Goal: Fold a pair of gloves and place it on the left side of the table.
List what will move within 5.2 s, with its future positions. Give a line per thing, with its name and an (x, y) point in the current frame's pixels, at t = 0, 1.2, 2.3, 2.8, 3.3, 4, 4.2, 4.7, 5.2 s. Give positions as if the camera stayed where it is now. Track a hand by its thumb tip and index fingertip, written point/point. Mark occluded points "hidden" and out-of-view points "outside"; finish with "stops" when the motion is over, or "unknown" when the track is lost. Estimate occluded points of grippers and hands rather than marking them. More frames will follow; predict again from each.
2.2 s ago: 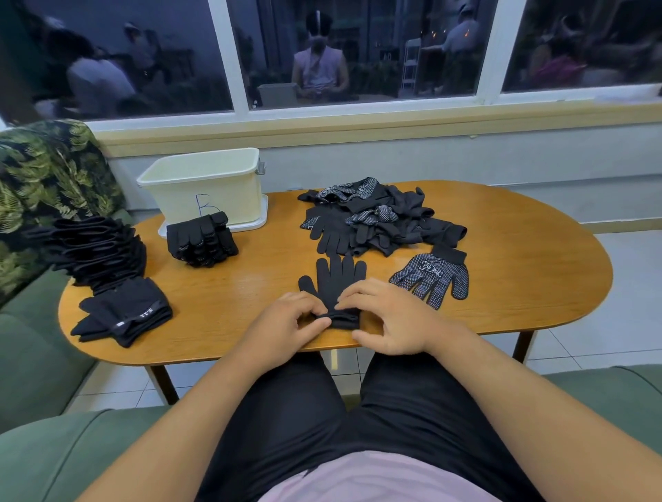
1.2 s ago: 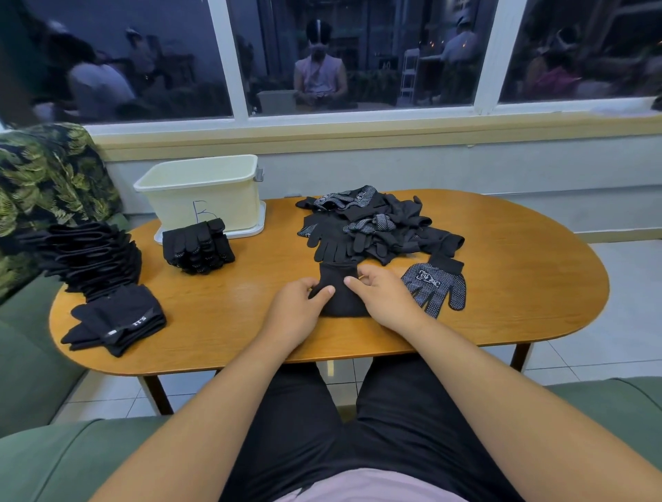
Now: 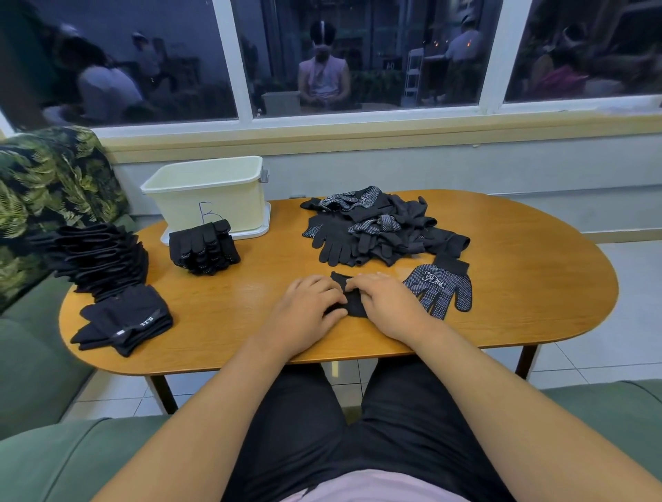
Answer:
pair of black gloves: (351, 296) (299, 288) (219, 292) (222, 288) (232, 287) stops
black dotted glove: (441, 284) (441, 284) (441, 284) (441, 284) (441, 284) (414, 291) (380, 295) (377, 302) (364, 304)
left hand: (346, 308)/(347, 299) (274, 264)/(282, 265) (201, 300)/(202, 277) (200, 308)/(200, 288) (299, 283)/(300, 263) (396, 299)/(403, 297) (358, 283)/(356, 288) (362, 276)/(367, 267) (387, 304)/(375, 271)
right hand: (363, 289)/(347, 288) (303, 281)/(296, 267) (215, 286)/(208, 272) (215, 301)/(208, 281) (347, 258)/(347, 245) (433, 274)/(417, 277) (417, 279)/(397, 278) (399, 286)/(389, 285) (409, 268)/(402, 268)

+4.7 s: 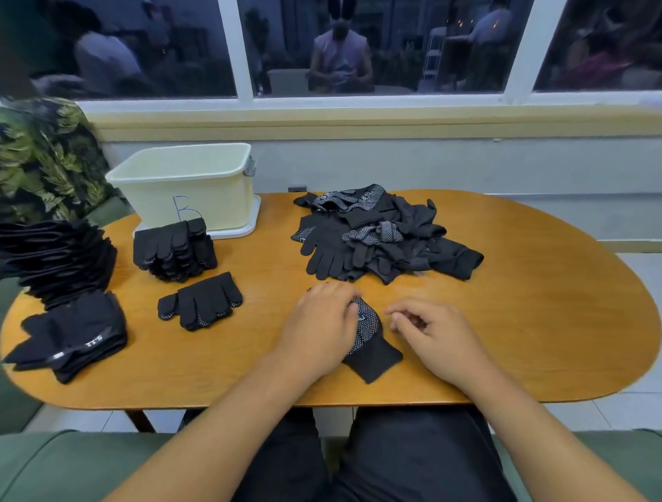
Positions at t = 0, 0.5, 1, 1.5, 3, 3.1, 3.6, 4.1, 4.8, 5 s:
black dotted glove: (367, 336) (351, 337) (339, 339) stops
black dotted glove: (379, 233) (379, 233) (374, 232) (392, 178) (412, 252) (423, 276) (432, 317) stops
left hand: (353, 301)/(359, 288) (379, 336)/(369, 292) (378, 333)/(362, 287) (351, 298)/(343, 269) (316, 280)/(316, 273) (325, 287)/(328, 282) (331, 294)/(335, 290) (337, 297)/(340, 296) stops
right hand: (396, 315)/(383, 314) (410, 292)/(401, 292) (380, 226)/(387, 229) (406, 146)/(413, 161) (413, 199)/(408, 195) (424, 220)/(415, 217) (438, 231)/(424, 229) (462, 241)/(452, 236) (440, 260)/(437, 250) (435, 255)/(434, 249)

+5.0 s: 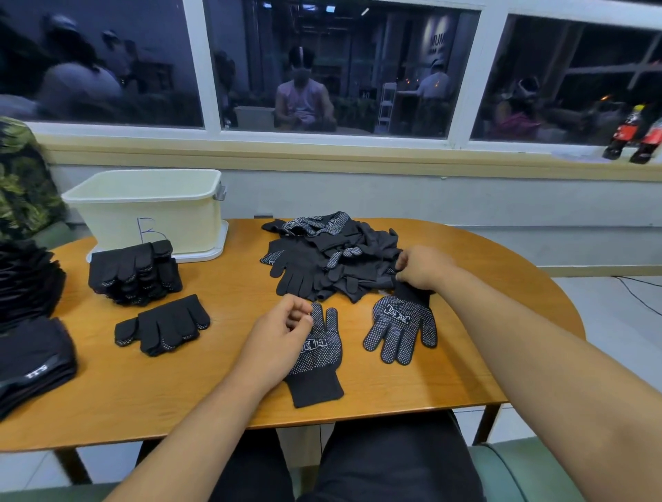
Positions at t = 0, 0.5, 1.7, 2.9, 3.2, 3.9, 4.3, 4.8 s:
black dotted glove: hidden (359, 258) (307, 270) (306, 247) (302, 251) (289, 294) (295, 342) (294, 348)
left hand: (309, 314)/(313, 312) (310, 316)/(312, 313) (285, 287)/(289, 282) (276, 292)/(281, 291) (295, 351)/(298, 320) (262, 359)/(261, 343) (263, 368)/(253, 338) (260, 366)/(263, 337)
right hand: (398, 275)/(397, 269) (356, 243)/(354, 244) (331, 222)/(326, 228) (309, 213)/(298, 210) (306, 214)/(295, 216) (291, 273)/(292, 289) (307, 374)/(280, 359) (310, 381)/(280, 374)

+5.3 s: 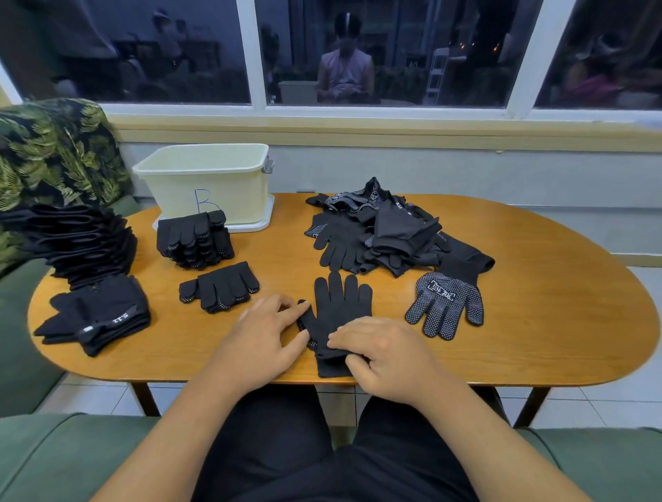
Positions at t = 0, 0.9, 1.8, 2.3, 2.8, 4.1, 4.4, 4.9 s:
black dotted glove: (333, 365) (333, 365) (333, 365) (333, 365) (336, 326) (339, 304) (337, 291) (339, 295)
black dotted glove: (339, 315) (334, 323) (333, 315) (330, 313) (331, 313) (331, 300) (332, 290) (335, 293)
left hand: (308, 326)/(308, 295) (327, 351)/(311, 335) (297, 335)/(309, 327) (301, 331)/(307, 332) (303, 329)/(309, 330) (321, 307)/(326, 301) (318, 291)/(317, 290) (316, 291)/(324, 275)
right hand: (354, 352)/(331, 343) (334, 343)/(328, 301) (367, 304)/(353, 303) (336, 347)/(329, 336) (337, 338)/(335, 339) (346, 310)/(343, 306) (345, 285)/(356, 298) (345, 285)/(354, 266)

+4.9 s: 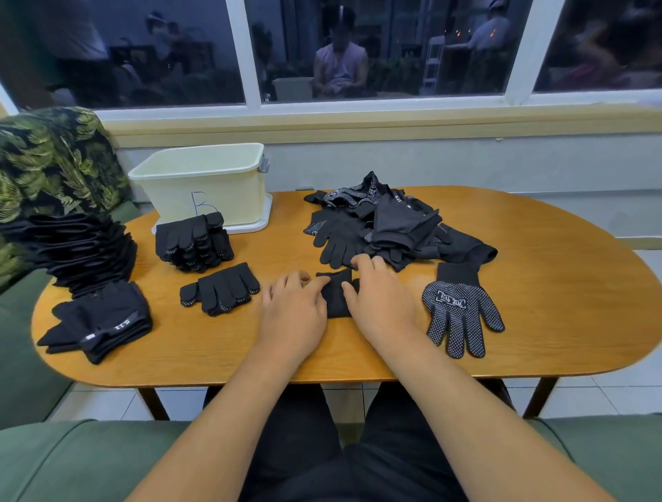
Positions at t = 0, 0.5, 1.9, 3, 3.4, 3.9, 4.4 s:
black dotted glove: (336, 294) (340, 298) (328, 301) (212, 276) (218, 284) (218, 279) (222, 286)
black dotted glove: (459, 306) (459, 306) (459, 306) (459, 306) (459, 306) (459, 306) (439, 315)
black dotted glove: (336, 290) (340, 294) (328, 298) (213, 272) (219, 281) (218, 277) (222, 281)
left hand: (317, 289)/(324, 273) (328, 302)/(333, 294) (298, 274)/(316, 274) (184, 271)/(184, 257) (200, 280)/(191, 269) (244, 270)/(242, 261) (341, 287)/(342, 283)
right hand: (346, 281)/(354, 262) (357, 289)/(332, 286) (338, 288)/(335, 272) (239, 255)/(223, 253) (227, 275)/(231, 259) (314, 269)/(306, 254) (429, 285)/(430, 275)

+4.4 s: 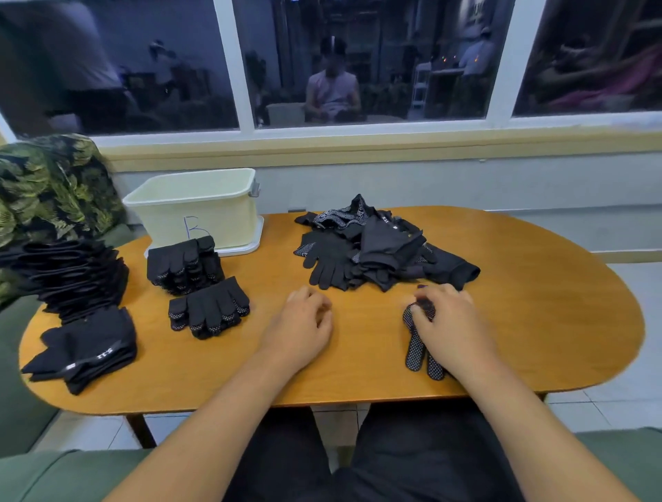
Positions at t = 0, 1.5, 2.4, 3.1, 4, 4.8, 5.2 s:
black dotted glove: (424, 333) (358, 320) (367, 315) (361, 334) (347, 331) stops
black fabric sleeve: (451, 267) (451, 267) (451, 267) (451, 267) (465, 282) (486, 281) (486, 281)
black dotted glove: hidden hidden hidden hidden hidden (420, 266) (428, 250)
left hand: (329, 308)/(330, 303) (341, 331)/(356, 316) (350, 335)/(357, 318) (360, 354)/(360, 331) (378, 340)/(369, 307) (374, 333)/(367, 301) (373, 334)/(364, 298)
right hand: (414, 304)/(414, 294) (384, 312)/(382, 316) (413, 303)/(402, 292) (376, 325)/(371, 303) (465, 307)/(472, 312) (435, 262)/(426, 256) (429, 249)/(432, 254)

